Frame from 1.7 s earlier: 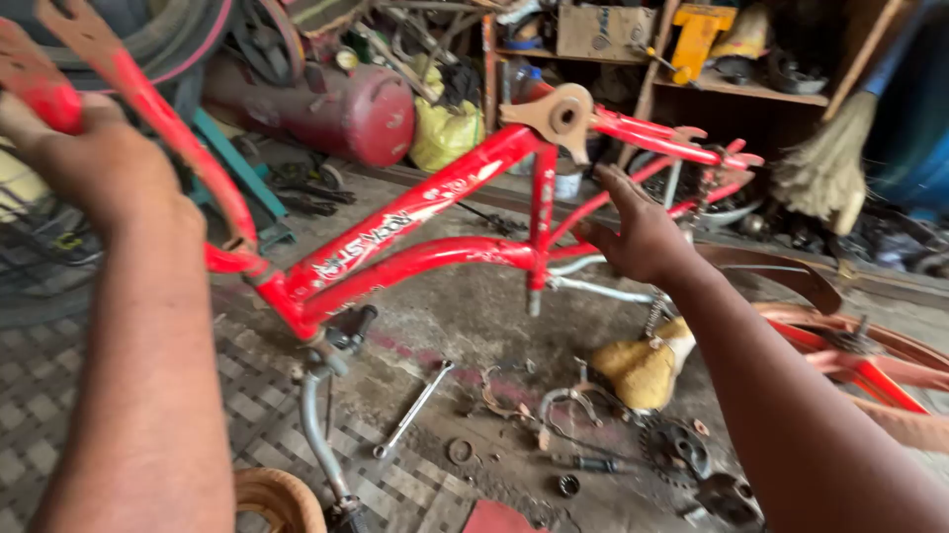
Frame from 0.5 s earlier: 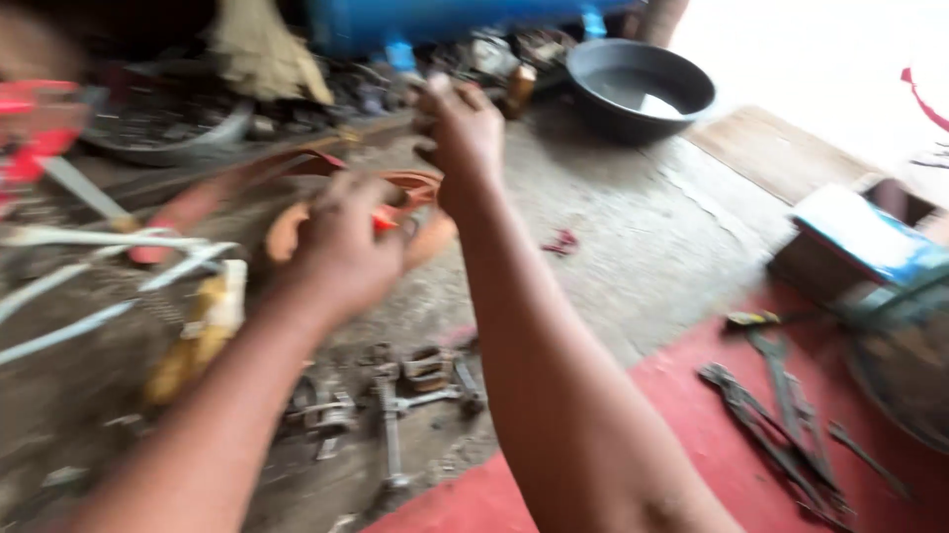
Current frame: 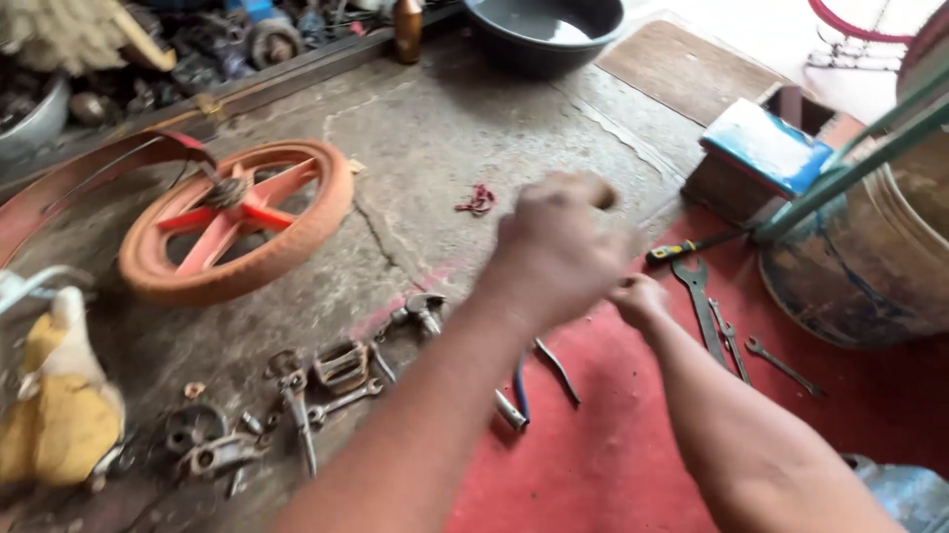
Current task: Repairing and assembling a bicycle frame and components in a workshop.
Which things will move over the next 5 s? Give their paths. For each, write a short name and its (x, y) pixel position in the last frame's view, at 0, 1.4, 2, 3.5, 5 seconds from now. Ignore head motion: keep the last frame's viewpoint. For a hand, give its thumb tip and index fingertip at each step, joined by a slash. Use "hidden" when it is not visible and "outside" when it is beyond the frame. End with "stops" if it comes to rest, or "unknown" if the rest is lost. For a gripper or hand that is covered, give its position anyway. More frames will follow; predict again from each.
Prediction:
large flat double-ended wrench: (703, 314) (595, 289) (615, 305) hidden hidden
left hand: (622, 228)/(597, 199) (592, 287)/(566, 249) (608, 295)/(569, 246) unknown
right hand: (607, 290)/(613, 290) (551, 299)/(556, 291) (553, 288)/(573, 288) unknown

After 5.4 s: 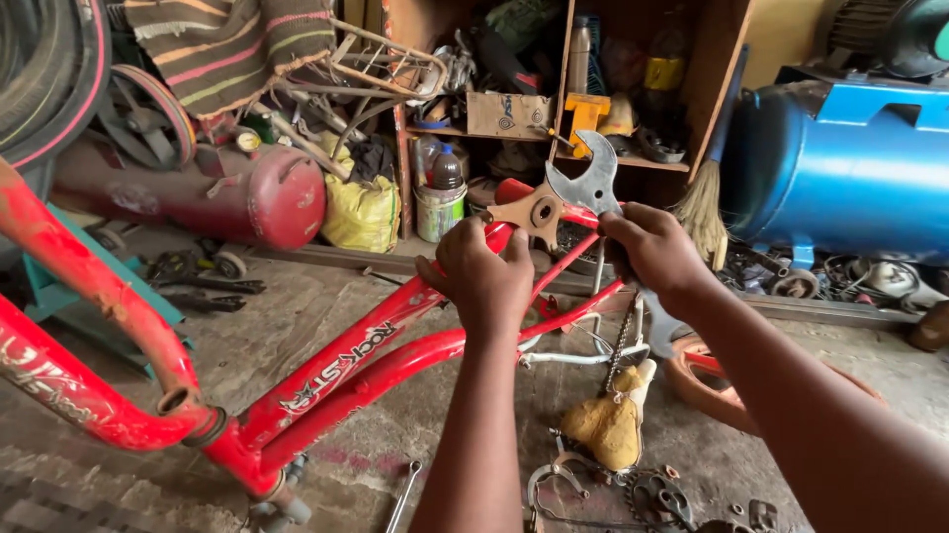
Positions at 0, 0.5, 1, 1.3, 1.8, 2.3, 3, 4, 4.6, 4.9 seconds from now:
large flat double-ended wrench: (620, 249) (597, 281) (590, 273) (586, 272) (569, 282) (544, 304) (647, 203) (657, 127) (536, 321) (574, 327)
red bicycle frame with fork: (408, 329) (447, 320) (450, 324) (456, 307) (444, 307) (442, 312) (456, 305) (458, 313) (448, 314) (449, 311)
left hand: (517, 237)/(479, 222) (543, 242)/(489, 210) (553, 232)/(489, 232) (558, 229)/(495, 219) (547, 233)/(488, 221) (543, 228)/(488, 225) (536, 223)/(513, 168) (510, 201)/(506, 182) (500, 202)/(498, 189) (504, 204)/(499, 189)
right hand: (605, 217)/(606, 240) (589, 259)/(582, 277) (580, 260)/(577, 276) (573, 259)/(569, 279) (563, 259)/(557, 290) (547, 270)/(529, 295) (628, 181)/(632, 206) (603, 178)/(609, 161) (539, 282)/(525, 307) (565, 296)/(555, 311)

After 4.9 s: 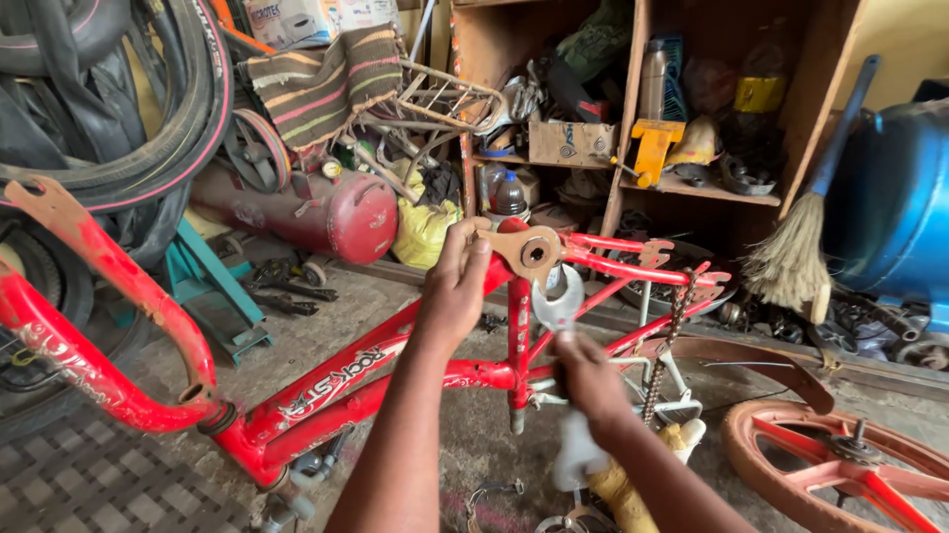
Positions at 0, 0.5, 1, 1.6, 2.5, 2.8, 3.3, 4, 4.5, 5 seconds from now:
large flat double-ended wrench: (568, 370) (673, 159) (581, 130) (653, 217) (650, 207) (573, 130) (551, 139) (526, 340) (645, 280) (585, 142)
left hand: (479, 240)/(483, 224) (478, 234)/(485, 242) (475, 232)/(496, 227) (474, 233)/(494, 235) (481, 240)/(490, 224) (486, 244)/(489, 225) (496, 244)/(489, 229) (497, 248)/(489, 232) (534, 275)/(492, 223) (539, 284)/(496, 223)
right hand: (562, 337)/(551, 351) (604, 211)/(603, 200) (562, 189)/(554, 181) (610, 235)/(619, 212) (604, 234)/(593, 226) (553, 175)/(541, 178) (553, 171)/(537, 179) (526, 327)/(514, 340) (628, 283)/(620, 274) (580, 178)/(576, 169)

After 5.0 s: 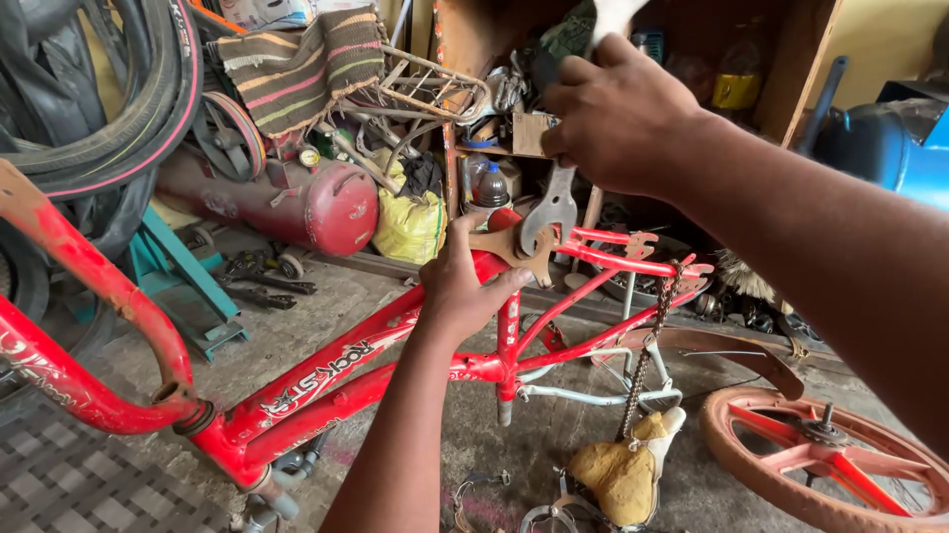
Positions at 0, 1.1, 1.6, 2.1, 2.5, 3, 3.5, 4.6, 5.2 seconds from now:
large flat double-ended wrench: (575, 130) (493, 342) (653, 161) (634, 164) (559, 320) (605, 309) (585, 136) (517, 348) (654, 149)
right hand: (569, 167)/(565, 158) (500, 324)/(480, 335) (619, 185)/(623, 179) (599, 193)/(610, 177) (551, 310)/(553, 337) (590, 312)/(587, 298) (586, 154)/(569, 152) (523, 324)/(510, 328) (632, 157)/(597, 156)

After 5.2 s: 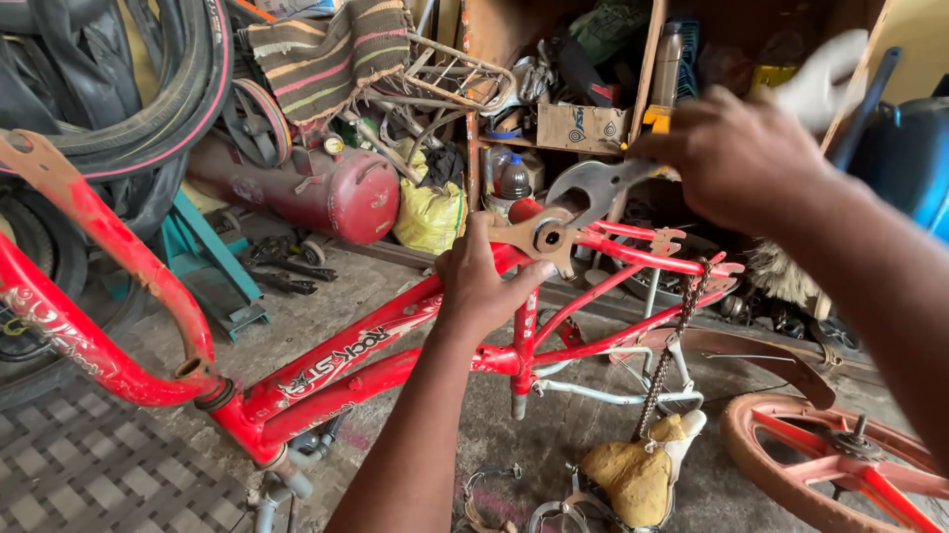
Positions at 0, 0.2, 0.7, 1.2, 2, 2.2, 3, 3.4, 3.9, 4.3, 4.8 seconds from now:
large flat double-ended wrench: (694, 142) (657, 115) (627, 124) (615, 301) (699, 191) (660, 134) (645, 277) (497, 335) (669, 253) (705, 175) (627, 242)
rusty pronged metal bracket: (543, 237) (545, 236) (544, 237) (543, 234) (552, 238) (549, 236) (548, 235) (550, 231) (546, 231) (554, 230) (566, 227)
left hand: (549, 269)/(500, 218) (550, 268)/(499, 218) (548, 270)/(497, 216) (549, 273)/(498, 217) (559, 276)/(504, 220) (558, 274)/(503, 218) (554, 276)/(503, 218) (552, 276)/(504, 214) (557, 267)/(506, 209) (603, 245)/(615, 185) (566, 255)/(569, 238)
right hand: (670, 150)/(631, 148) (657, 134)/(608, 146) (628, 146)/(590, 149) (613, 295)/(613, 295) (674, 200)/(661, 191) (626, 163)/(623, 150) (629, 269)/(639, 269) (515, 314)/(494, 314) (651, 264)/(641, 249) (645, 216)/(611, 197) (611, 253)/(614, 237)

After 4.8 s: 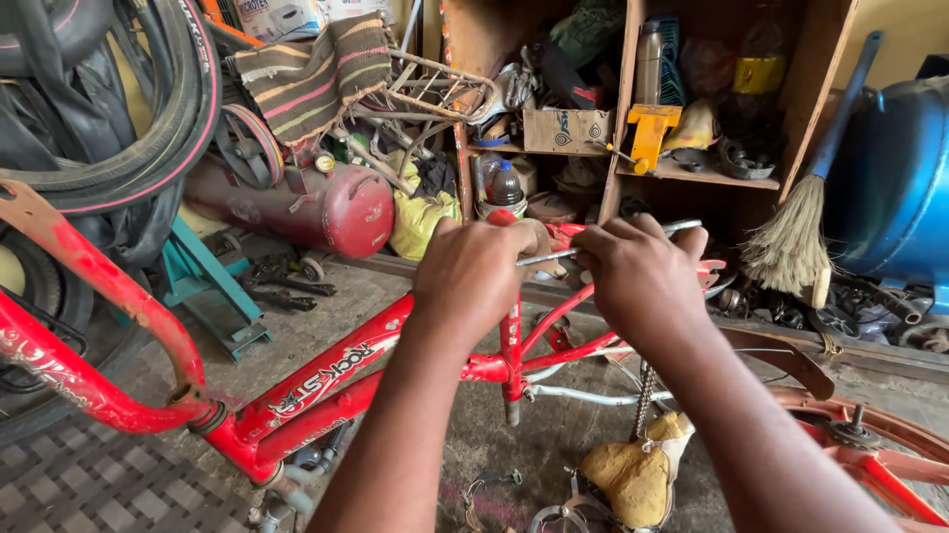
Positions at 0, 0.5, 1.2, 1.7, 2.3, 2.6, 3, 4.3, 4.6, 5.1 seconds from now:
large flat double-ended wrench: (593, 247) (538, 367) (501, 355) (450, 331) (392, 263) (380, 178) (490, 133) (493, 330) (421, 326) (403, 230)
rusty pronged metal bracket: (531, 237) (521, 252) (525, 250) (526, 249) (509, 252) (509, 252) (509, 252) (515, 246) (523, 248) hidden
left hand: (533, 264)/(536, 247) (525, 269)/(504, 275) (508, 268)/(498, 261) (491, 245)/(473, 247) (302, 279)/(298, 268) (290, 130)/(255, 112) (431, 200)/(412, 189) (460, 266)/(447, 260) (392, 385)/(385, 371) (313, 216)/(295, 183)
right hand: (579, 258)/(581, 243) (539, 377)/(524, 392) (495, 369)/(478, 368) (441, 351)/(423, 345) (394, 289)/(382, 302) (417, 255)/(369, 202) (495, 148)/(461, 118) (466, 344)/(493, 366) (433, 309)/(419, 333) (486, 253)/(489, 255)

